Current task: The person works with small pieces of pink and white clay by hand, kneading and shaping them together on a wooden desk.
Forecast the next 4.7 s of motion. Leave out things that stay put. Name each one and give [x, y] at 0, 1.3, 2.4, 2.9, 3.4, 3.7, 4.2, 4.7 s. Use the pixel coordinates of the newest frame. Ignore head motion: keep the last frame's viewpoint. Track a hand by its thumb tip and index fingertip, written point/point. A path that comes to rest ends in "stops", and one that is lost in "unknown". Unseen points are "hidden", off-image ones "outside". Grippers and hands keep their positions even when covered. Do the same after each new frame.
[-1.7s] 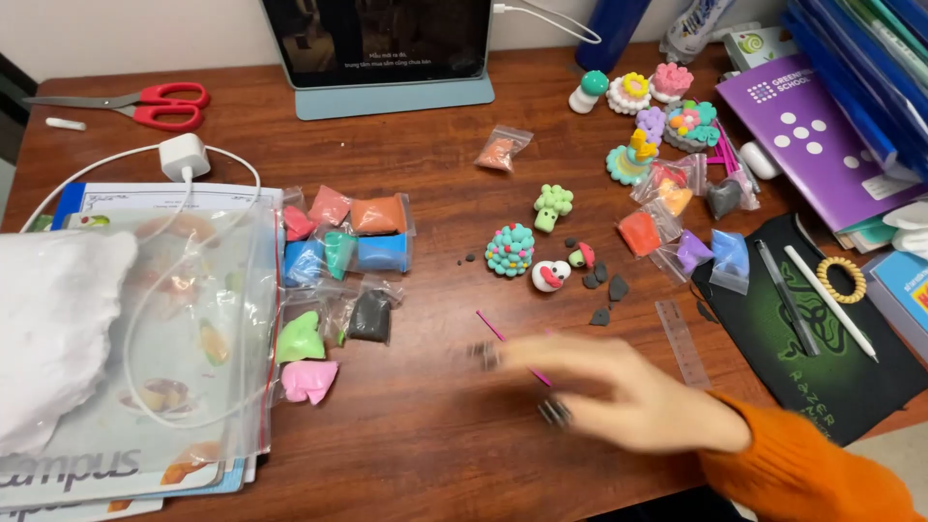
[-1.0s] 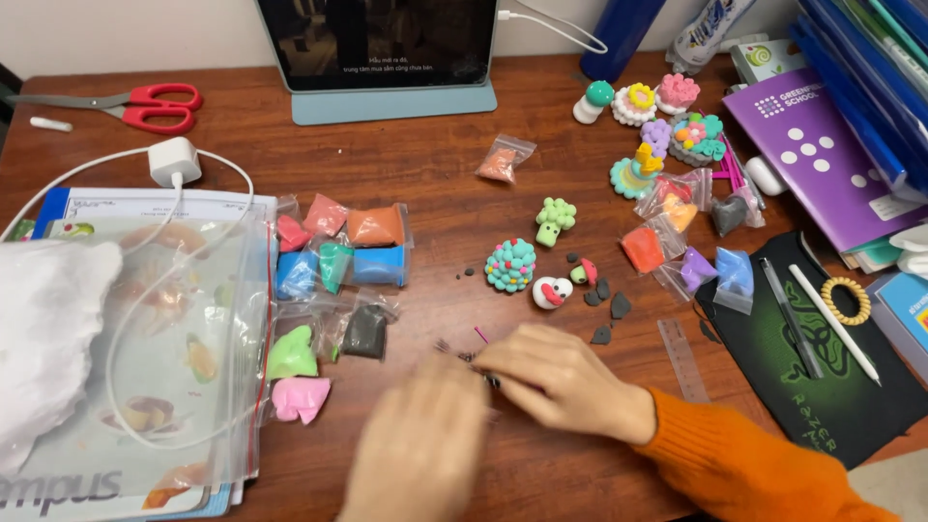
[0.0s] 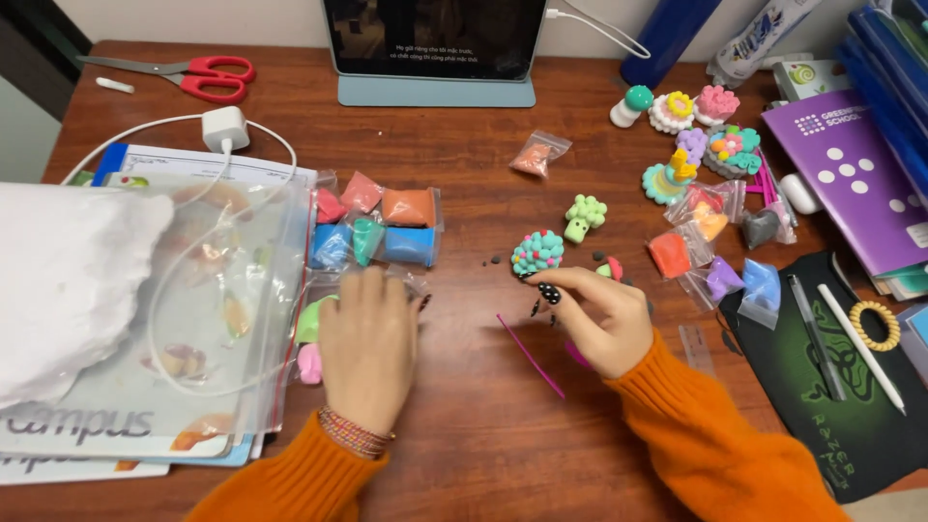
empty clear zip bag: hidden [504, 381] [502, 383] [493, 377] [494, 374] [495, 376] [508, 405] [505, 417]
left hand: [423, 305]/[406, 307] [494, 362]/[488, 400] [496, 352]/[492, 395] [486, 361]/[493, 396] [486, 362]/[493, 397] [490, 373]/[499, 394] [504, 381]/[495, 390] [494, 380]/[482, 395]
right hand: [558, 289]/[538, 281] [499, 383]/[511, 401] [508, 380]/[508, 393] [510, 382]/[517, 399] [518, 373]/[535, 409] [515, 368]/[525, 400] [518, 356]/[536, 391] [512, 362]/[518, 376]

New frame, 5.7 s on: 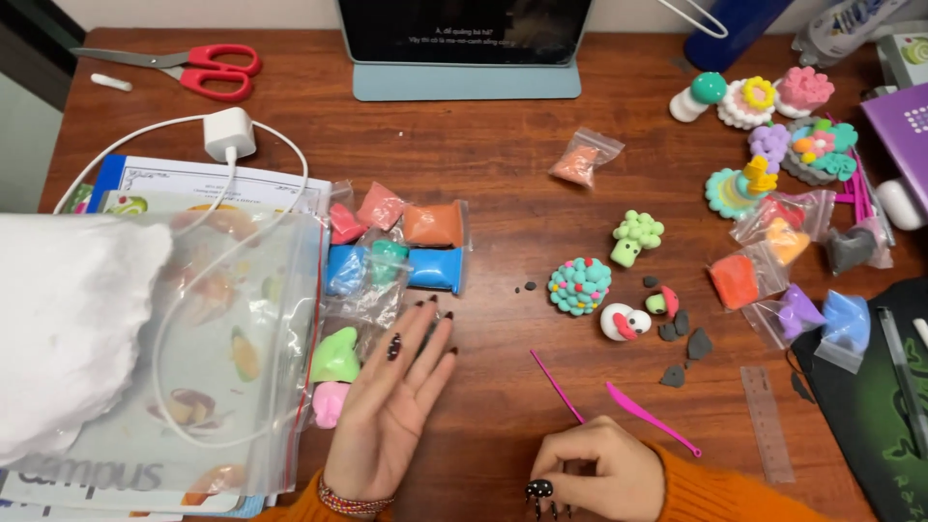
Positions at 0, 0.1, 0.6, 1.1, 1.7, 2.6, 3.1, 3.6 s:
bag of light pink clay: [329, 403] [329, 403] [329, 403] [379, 387] [521, 393] [531, 459] [532, 442] [536, 457]
left hand: [404, 359]/[417, 309] [425, 373]/[443, 321] [357, 429]/[363, 386] [361, 434]/[368, 390] [503, 426]/[501, 355] [566, 496]/[547, 426] [563, 497]/[539, 477] [555, 497]/[538, 516]
right hand: [530, 480]/[535, 496] [531, 480]/[537, 494] [533, 484]/[535, 500] [534, 486]/[536, 509] [557, 416]/[548, 445] [541, 443]/[566, 469] [528, 471]/[570, 495] [548, 471]/[571, 502]

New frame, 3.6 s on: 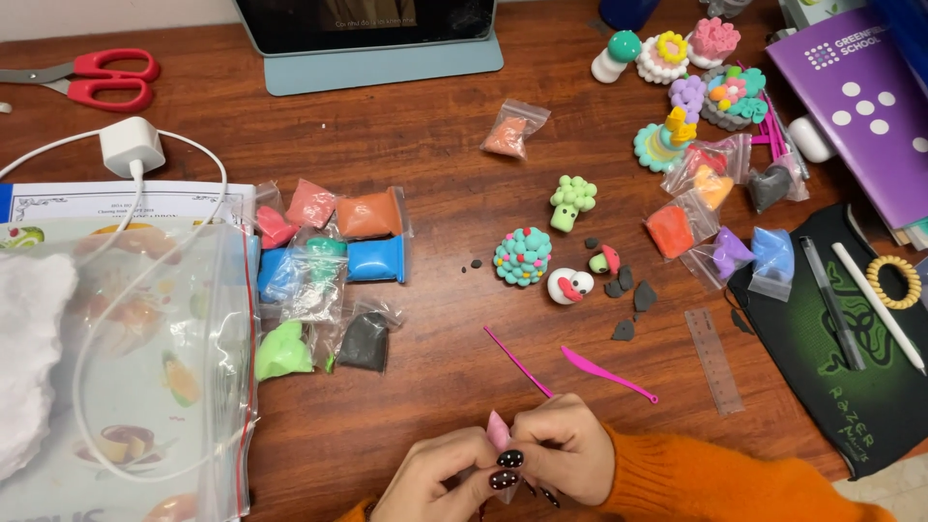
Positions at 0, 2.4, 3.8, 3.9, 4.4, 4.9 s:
bag of light pink clay: [499, 434] hidden hidden hidden hidden [418, 335]
white paper shopping bag: hidden [805, 512] outside outside outside hidden
right hand: [502, 446]/[531, 471] outside outside outside outside unknown

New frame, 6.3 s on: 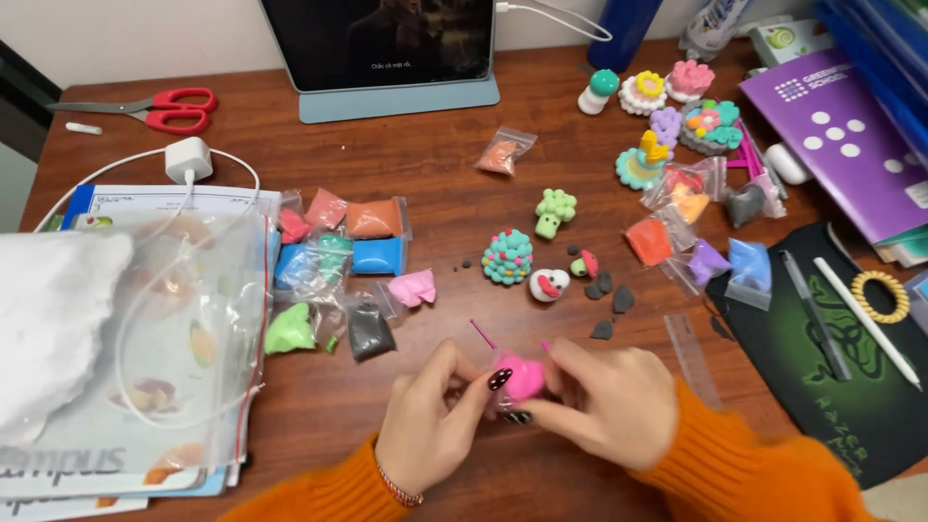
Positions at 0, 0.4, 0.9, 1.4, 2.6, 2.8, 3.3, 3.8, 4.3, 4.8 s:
bag of hot pink clay: [516, 381] [475, 342] [460, 359] [473, 387] [469, 355] [470, 379] [463, 379] [468, 389] [466, 401] [462, 398]
left hand: [494, 376]/[476, 394] [444, 366]/[446, 379] [471, 397]/[454, 414] [490, 420]/[482, 435] [491, 414]/[454, 360] [477, 387]/[472, 351] [460, 377]/[464, 358] [484, 402]/[479, 372] [462, 393]/[442, 415] [482, 426]/[465, 405]
right hand: [524, 416]/[559, 401] [481, 360]/[478, 347] [460, 424]/[492, 387] [474, 425]/[497, 433] [482, 377]/[511, 398] [481, 382]/[514, 404] [488, 374]/[515, 397] [482, 375]/[514, 402] [496, 369]/[515, 385] [489, 372]/[484, 364]

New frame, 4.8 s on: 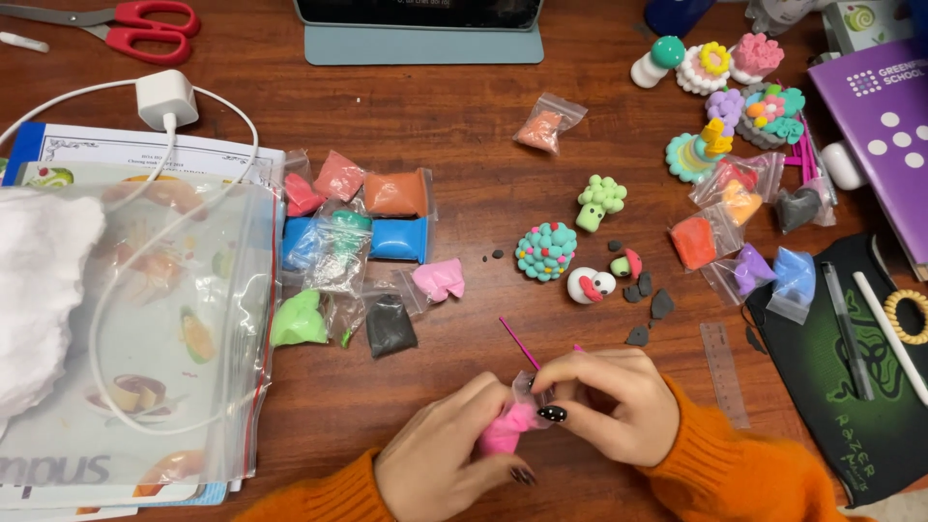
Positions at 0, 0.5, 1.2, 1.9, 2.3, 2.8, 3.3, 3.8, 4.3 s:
bag of hot pink clay: [508, 426] [499, 430] [520, 442] [516, 455] [495, 441] [505, 429] [504, 428] [510, 431] [499, 439]
small piece of hot pink clay: hidden hidden hidden hidden hidden hidden hidden [534, 429] [607, 351]
left hand: [531, 461]/[506, 428] [515, 431]/[510, 431] [507, 443]/[511, 452] [500, 433]/[481, 457] [465, 405]/[453, 446] [493, 412]/[477, 436] [480, 404]/[468, 439] [498, 411]/[471, 438] [496, 413]/[470, 438]
right hand: [544, 404]/[536, 391] [541, 436]/[534, 399] [510, 477]/[517, 443] [511, 477]/[543, 462] [529, 442]/[509, 438] [512, 440]/[506, 428] [529, 443]/[502, 411] [511, 439]/[511, 435] [581, 362]/[576, 350]

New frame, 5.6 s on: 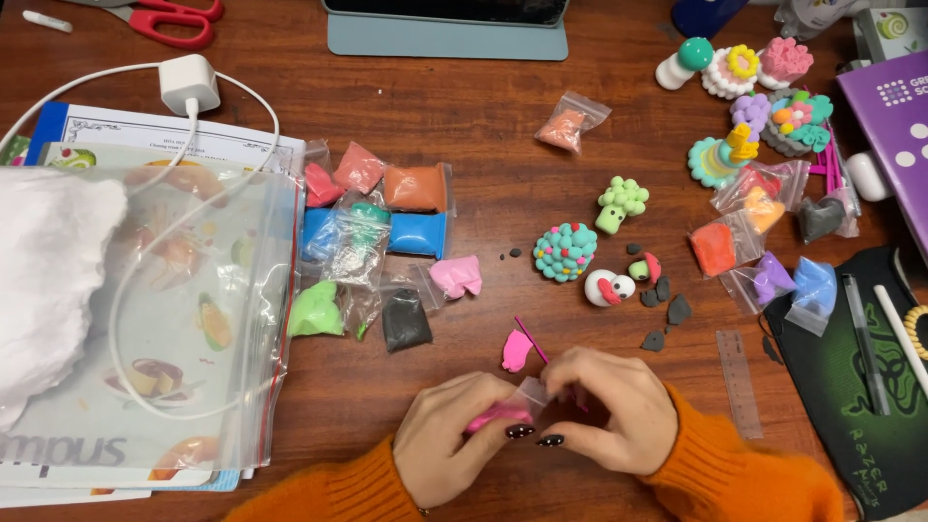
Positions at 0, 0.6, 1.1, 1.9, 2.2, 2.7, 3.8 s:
bag of hot pink clay: [503, 413] [528, 434] [524, 454] [522, 460] [518, 450] [499, 422] [406, 297]
left hand: [514, 421]/[522, 414] [521, 430]/[536, 436] [508, 418]/[519, 434] [513, 417]/[513, 443] [509, 407]/[503, 436] [478, 382]/[499, 423] [385, 381]/[361, 307]
right hand: [544, 433]/[557, 394] [554, 447]/[566, 455] [554, 435]/[557, 450] [545, 439]/[553, 455] [544, 443]/[544, 456] [532, 446]/[542, 450] [461, 294]/[447, 311]

